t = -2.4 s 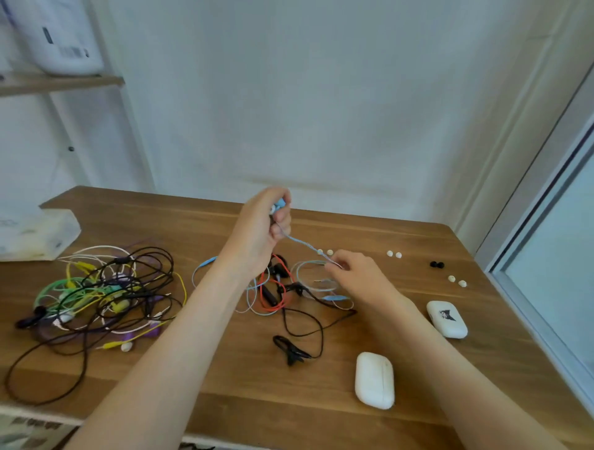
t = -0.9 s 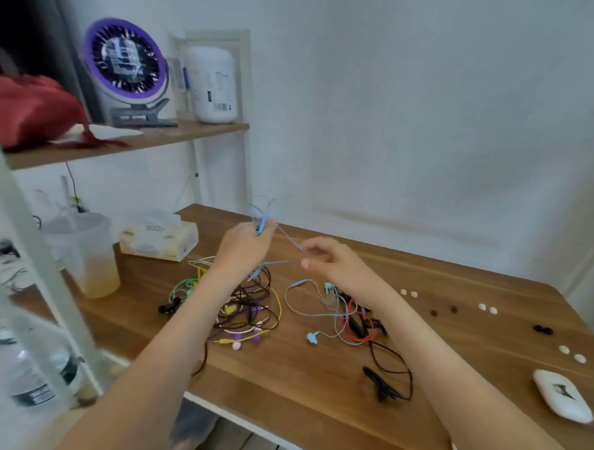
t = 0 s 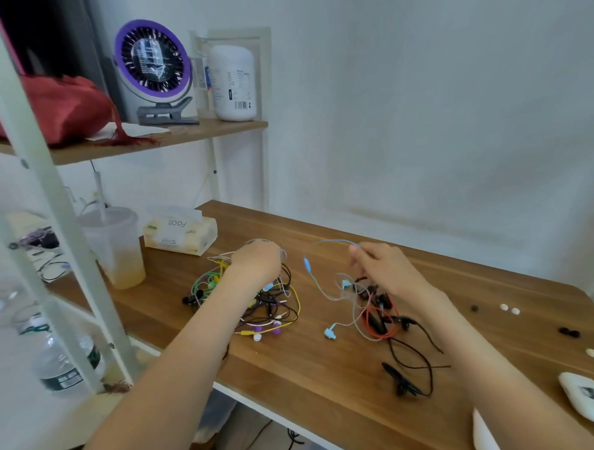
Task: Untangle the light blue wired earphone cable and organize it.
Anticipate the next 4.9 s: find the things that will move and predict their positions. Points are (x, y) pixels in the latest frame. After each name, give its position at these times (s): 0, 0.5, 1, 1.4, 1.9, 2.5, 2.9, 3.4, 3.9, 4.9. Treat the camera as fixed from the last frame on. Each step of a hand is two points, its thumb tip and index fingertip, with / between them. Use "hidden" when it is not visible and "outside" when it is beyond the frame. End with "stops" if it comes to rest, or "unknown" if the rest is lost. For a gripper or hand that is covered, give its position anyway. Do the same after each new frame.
light blue wired earphones: (271, 281) (261, 292) stops
light blue wired earphones: (340, 288) (357, 261) (374, 269) (374, 234) (349, 251) (391, 262) (420, 251) (432, 261) (422, 267) (410, 305)
left hand: (266, 260)/(268, 261) (311, 277)/(284, 259) (398, 228)/(403, 254) (395, 186)/(404, 210) (358, 197)/(369, 217) (413, 202)/(425, 223) (424, 185)/(444, 204) (429, 203)/(452, 218) (429, 242)/(448, 254) (428, 300)/(428, 304)
right hand: (351, 243)/(349, 266) (381, 209)/(368, 233) (410, 219)/(407, 206) (368, 291)/(373, 308) (412, 264)/(407, 282) (421, 318)/(377, 304) (434, 338)/(426, 342) (538, 279)/(443, 271) (477, 283)/(472, 271) (438, 291)/(435, 279)

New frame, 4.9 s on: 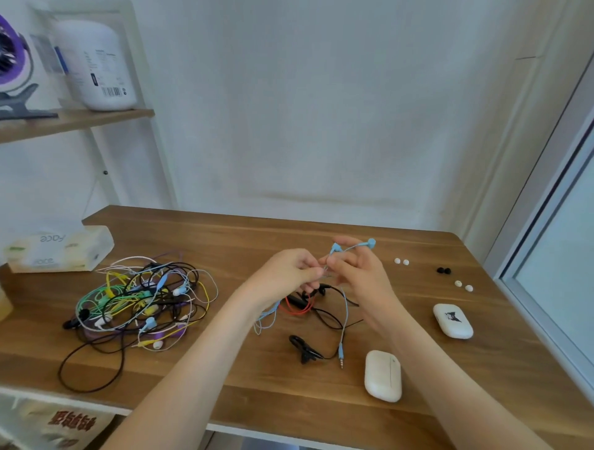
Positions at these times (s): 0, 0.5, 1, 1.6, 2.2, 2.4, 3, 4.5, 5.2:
light blue wired earphones: (317, 276) (308, 285) (306, 294) (299, 289) (296, 272) (297, 260) (295, 263) (328, 263) (344, 274)
left hand: (322, 269)/(322, 272) (305, 278)/(313, 280) (314, 289)/(310, 298) (310, 282)/(315, 282) (289, 249)/(297, 251) (280, 241)/(289, 242) (265, 232)/(271, 231) (265, 238)/(273, 238) (258, 261)/(268, 256)
right hand: (329, 259)/(328, 248) (329, 267)/(323, 253) (323, 271)/(319, 251) (308, 275)/(315, 249) (338, 272)/(328, 276) (358, 251)/(356, 256) (325, 275)/(323, 277) (355, 253)/(337, 253) (384, 274)/(375, 257)

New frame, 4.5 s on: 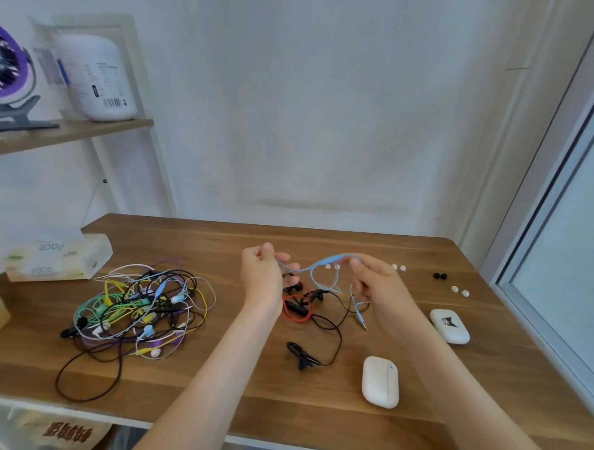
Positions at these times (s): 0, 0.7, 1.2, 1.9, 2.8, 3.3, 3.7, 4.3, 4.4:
light blue wired earphones: (325, 269) (341, 280) (318, 296) (328, 302) (325, 284) (332, 289) (331, 292) (317, 286) (322, 285)
left hand: (262, 245)/(270, 245) (255, 268)/(265, 263) (281, 238)/(285, 244) (322, 267)/(319, 274) (297, 256)/(303, 261) (319, 273)/(317, 272) (315, 289)/(314, 290) (285, 258)/(283, 264) (286, 263)/(285, 271)
right hand: (351, 260)/(333, 259) (380, 280)/(371, 264) (310, 286)/(307, 279) (319, 274)/(308, 250) (331, 256)/(334, 278) (340, 254)/(341, 274) (342, 255)/(347, 281) (344, 260)/(349, 292) (349, 256)/(351, 287)

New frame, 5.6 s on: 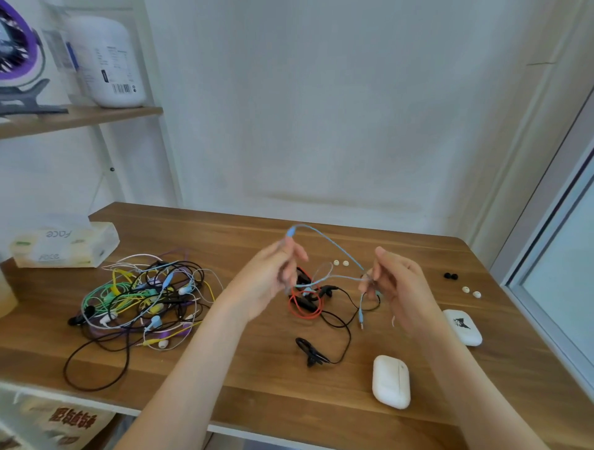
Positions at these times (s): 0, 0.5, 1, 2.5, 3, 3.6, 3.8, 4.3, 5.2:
light blue wired earphones: (329, 269) (322, 277) (322, 293) (304, 328) (311, 324) (310, 326) (310, 329) (315, 321) (311, 320)
left hand: (291, 237)/(304, 257) (258, 232)/(274, 238) (313, 230)/(332, 246) (271, 285)/(270, 277) (313, 289)/(300, 297) (297, 291)/(304, 291) (312, 296)/(306, 297) (318, 251)/(334, 238) (326, 269)/(330, 268)
right hand: (377, 249)/(378, 279) (392, 260)/(378, 279) (344, 264)/(345, 269) (356, 331)/(349, 321) (365, 300)/(357, 284) (350, 297)/(344, 298) (348, 298)/(344, 301) (356, 277)/(354, 271) (348, 261)/(347, 261)

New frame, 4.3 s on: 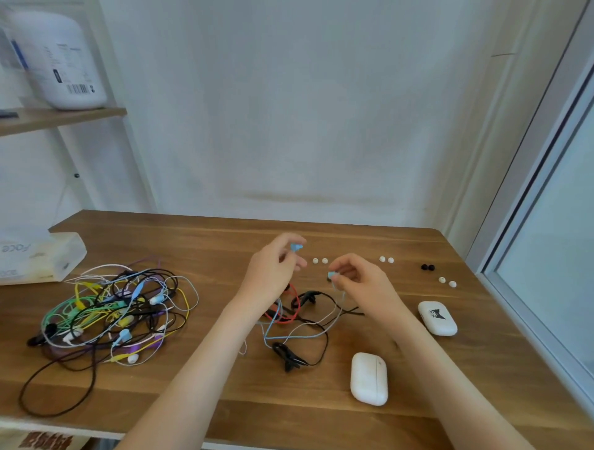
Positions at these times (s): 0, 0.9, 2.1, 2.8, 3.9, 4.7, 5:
light blue wired earphones: (292, 323) (290, 321) (305, 328) stops
small white silicone ear tip: (325, 261) (325, 262) (352, 292) (330, 277) (334, 273) (334, 281) (334, 281)
left hand: (292, 251)/(308, 237) (304, 268)/(307, 267) (340, 295)/(331, 289) (330, 279)/(327, 278) (323, 276)/(333, 283) (326, 279)/(334, 290) (327, 280)/(335, 291)
right hand: (332, 274)/(330, 269) (327, 258)/(326, 259) (358, 292)/(345, 288) (330, 276)/(325, 276) (336, 273)/(336, 272) (335, 279)/(333, 284) (335, 281)/(332, 286)

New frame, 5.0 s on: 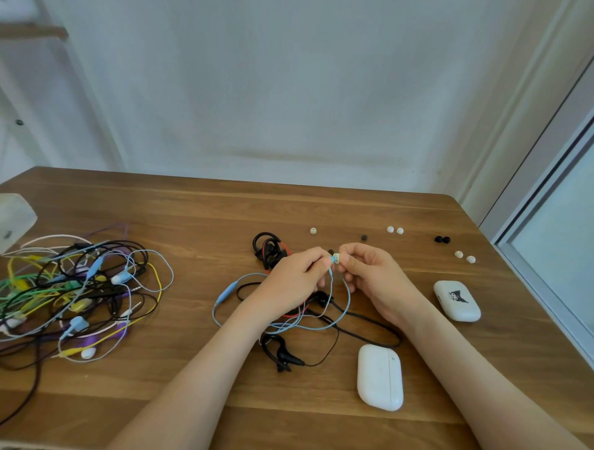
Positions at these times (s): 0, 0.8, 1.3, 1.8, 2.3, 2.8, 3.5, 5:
small white silicone ear tip: (337, 257) (339, 262) (337, 261) (336, 260) (337, 257) (333, 253) (302, 234) (342, 294)
small white silicone ear tip: (314, 230) (314, 230) (314, 230) (314, 230) (314, 230) (314, 230) hidden (332, 253)
left hand: (328, 256)/(337, 269) (333, 261)/(330, 276) (333, 260)/(331, 273) (333, 259)/(332, 272) (332, 254)/(335, 273) (330, 254)/(333, 267) (298, 236)/(307, 237) (320, 248)/(324, 245)
right hand: (338, 257)/(334, 263) (345, 260)/(336, 265) (342, 262)/(338, 263) (342, 260)/(337, 262) (339, 256)/(336, 258) (336, 251)/(330, 254) (315, 225)/(308, 223) (330, 252)/(324, 254)

